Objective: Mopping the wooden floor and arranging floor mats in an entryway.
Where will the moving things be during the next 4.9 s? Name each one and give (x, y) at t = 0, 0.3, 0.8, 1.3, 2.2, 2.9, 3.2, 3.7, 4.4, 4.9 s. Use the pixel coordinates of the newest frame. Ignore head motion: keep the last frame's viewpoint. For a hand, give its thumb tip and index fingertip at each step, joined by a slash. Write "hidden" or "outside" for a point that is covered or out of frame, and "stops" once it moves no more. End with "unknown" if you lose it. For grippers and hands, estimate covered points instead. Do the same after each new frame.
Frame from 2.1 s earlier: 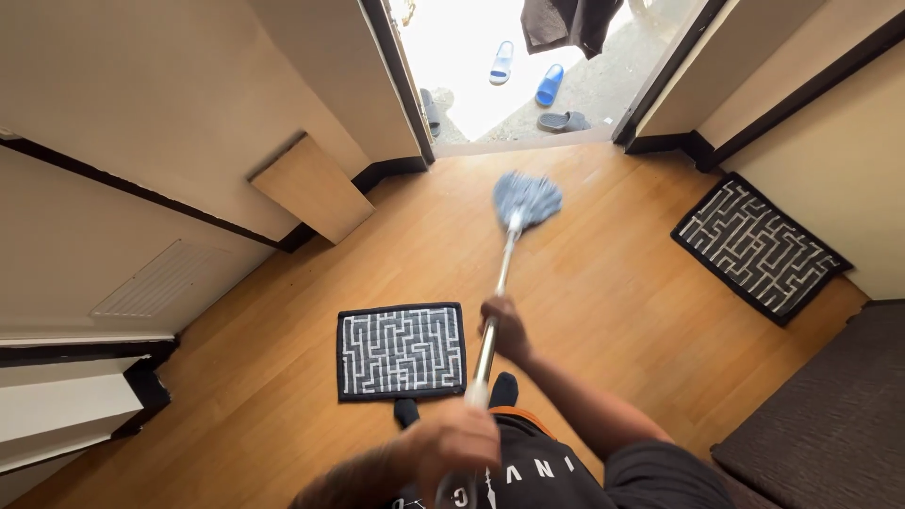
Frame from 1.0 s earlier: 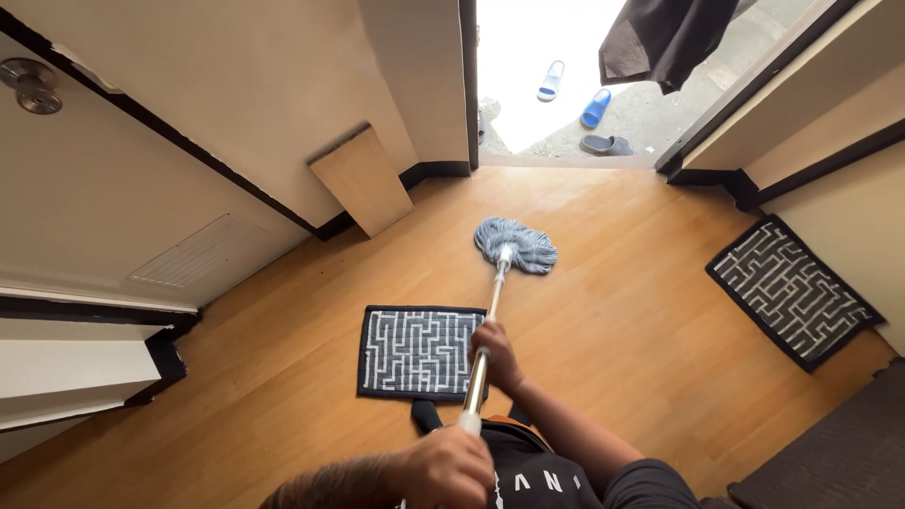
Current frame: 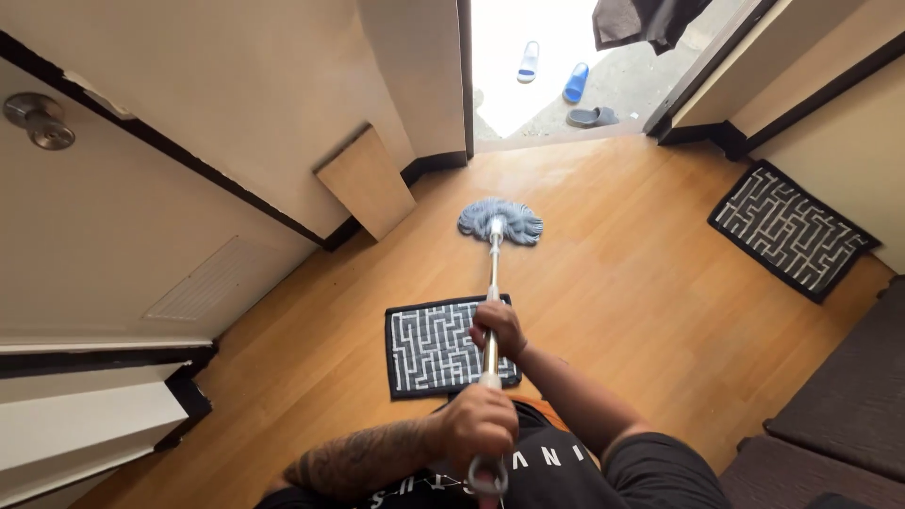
string mop with metal handle: (495, 280) (492, 224) (501, 286) (522, 243) (582, 258) (633, 268) (653, 229) (689, 264) (674, 278) (608, 279)
left hand: (501, 488)/(496, 451) (497, 360)/(492, 339) outside/(496, 477) (532, 418)/(531, 397) (556, 432)/(555, 392) (628, 451)/(617, 414) (640, 390)/(651, 359) (672, 435)/(671, 410) (615, 444)/(616, 415) (514, 416)/(548, 393)
right hand: (467, 327)/(483, 326) (469, 266)/(476, 260) (467, 336)/(487, 339) (497, 293)/(508, 292) (539, 294)/(551, 298) (589, 304)/(599, 308) (608, 267)/(620, 271) (635, 294)/(642, 303) (606, 309)/(616, 319) (558, 342)/(566, 330)

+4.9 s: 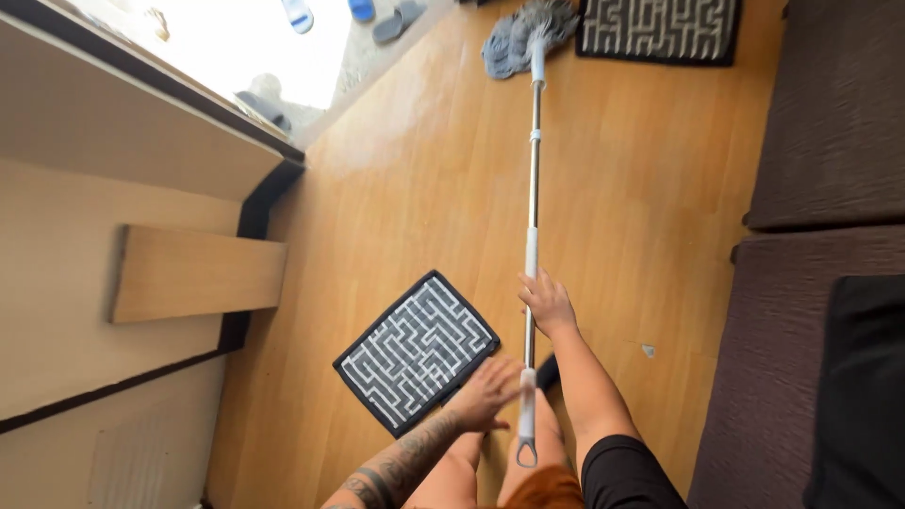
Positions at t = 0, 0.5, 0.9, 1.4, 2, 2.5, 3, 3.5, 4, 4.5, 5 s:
string mop with metal handle: (533, 205) (552, 246) (558, 253) (583, 246) (614, 251) (591, 226) (593, 224) (569, 255) outside (573, 413) (562, 494)
black and white maze-pattern mat: (416, 352) (416, 352) (418, 357) (406, 355) (435, 288) (439, 160) (425, 157) stops
left hand: (516, 438)/(535, 391) (490, 357)/(493, 344) (491, 338)/(501, 323) (443, 348)/(445, 347) (398, 277)/(398, 252) (390, 137)/(372, 110) (417, 270)/(412, 251) outside outside outside outside
right hand: (523, 308)/(523, 291) (545, 347)/(536, 340) (552, 346)/(544, 339) (565, 359)/(569, 345) (617, 383)/(626, 363) (572, 371)/(586, 349) (571, 358)/(589, 343) (524, 270)/(538, 276) (493, 487)/(521, 481) (510, 395)/(527, 394) (512, 450)/(529, 455)

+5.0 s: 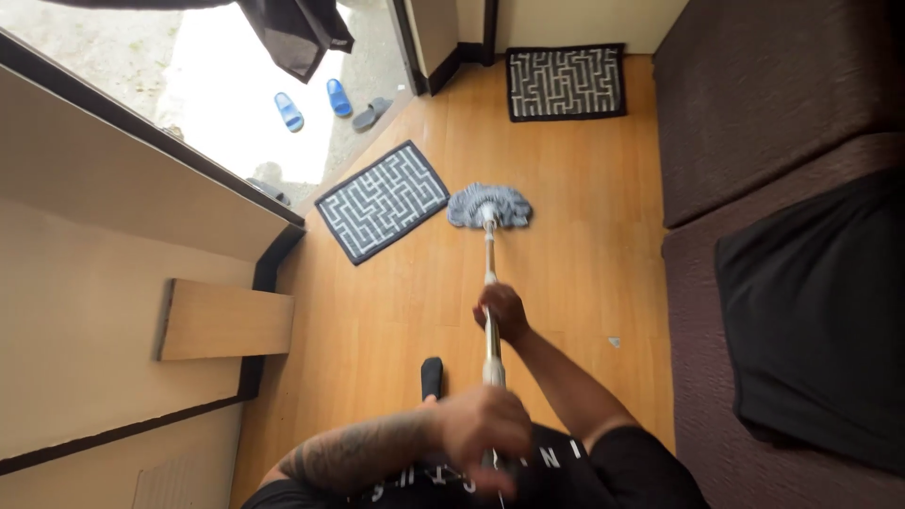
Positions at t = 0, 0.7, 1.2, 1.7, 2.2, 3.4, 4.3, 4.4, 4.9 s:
string mop with metal handle: (491, 269) (468, 205) (496, 247) (546, 289) (583, 372) (621, 195) (674, 250) (670, 259) (743, 315)
left hand: (510, 493)/(507, 466) (421, 317)/(476, 251) (515, 314)/(516, 285) (547, 335)/(547, 313) (588, 430)/(576, 419) (598, 259)/(596, 249) (648, 304)/(644, 288) (632, 298)/(640, 288) (718, 372)/(709, 364)
right hand: (475, 307)/(486, 307) (444, 299)/(448, 275) (513, 386)/(500, 373) (568, 440)/(557, 415) outside (617, 302)/(616, 302) (733, 405)/(711, 384) (740, 420)/(717, 399) outside

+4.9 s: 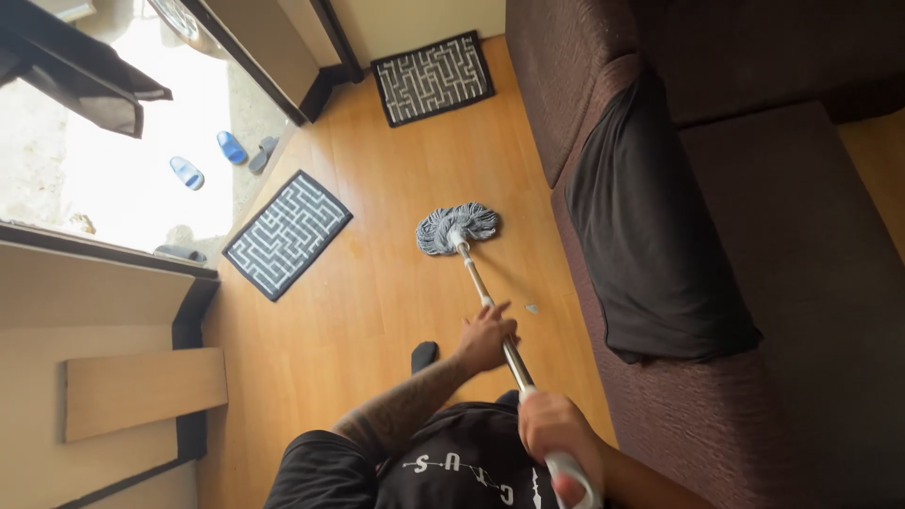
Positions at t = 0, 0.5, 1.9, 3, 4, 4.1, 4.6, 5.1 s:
string mop with metal handle: (481, 288) (484, 260) (503, 185) (568, 198) (605, 263) (604, 271) (650, 322) (632, 307)
left hand: (518, 343)/(511, 337) (525, 313)/(513, 294) (516, 243)/(521, 228) (563, 248)/(567, 223) (586, 284)/(592, 244) (591, 305)/(602, 282) (638, 314)/(642, 301) (621, 322)/(617, 299)
right hand: (561, 492)/(548, 466) (546, 397)/(535, 386) (534, 299)/(525, 293) (625, 314)/(611, 303) (700, 442)/(679, 404) outside/(707, 462) outside outside

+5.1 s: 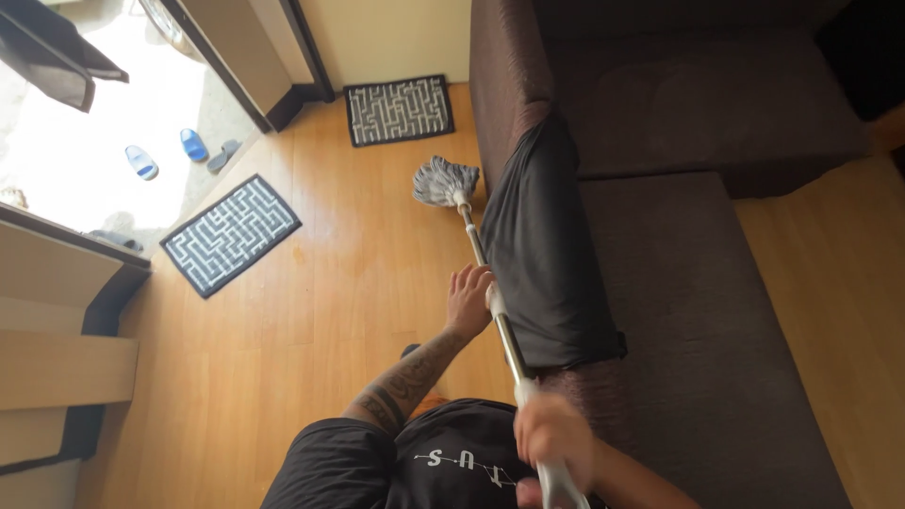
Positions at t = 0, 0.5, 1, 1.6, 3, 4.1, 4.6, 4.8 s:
string mop with metal handle: (482, 264) (437, 257) (417, 169) (400, 178) (448, 171) (405, 322) (393, 462) (393, 450)
left hand: (496, 298)/(494, 275) (462, 443)/(480, 395) (415, 265)/(416, 244) (372, 271)/(389, 274) (488, 289)/(480, 267) outside/(378, 495) outside outside
right hand: (518, 488)/(542, 467) (441, 368)/(452, 351) (421, 199)/(417, 198) (392, 227)/(400, 227) (442, 216)/(448, 211) (400, 347)/(409, 341) (392, 458)/(405, 463) (392, 441)/(406, 442)

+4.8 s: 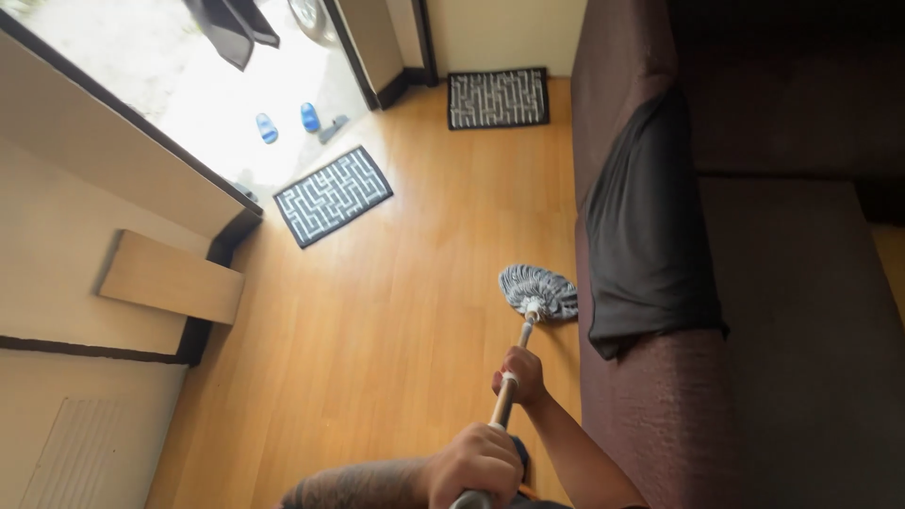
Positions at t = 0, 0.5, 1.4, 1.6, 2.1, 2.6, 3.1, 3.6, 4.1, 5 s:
string mop with metal handle: (519, 353) (539, 319) (556, 381) (544, 421) (507, 466) (515, 353) (485, 381) (452, 326) (457, 313) (492, 276)
left hand: outside/(482, 497) (540, 487)/(550, 439) outside outside outside outside/(467, 484) outside outside/(443, 499) (463, 476)/(463, 450) (491, 419)/(501, 369)
right hand: (495, 368)/(509, 370) (529, 317)/(534, 330) (536, 393)/(545, 390) (519, 425)/(528, 424) (479, 490)/(490, 491) (486, 351)/(496, 350) (465, 416)/(477, 408) (441, 371)/(448, 364) (453, 350)/(462, 331) (472, 331)/(484, 323)

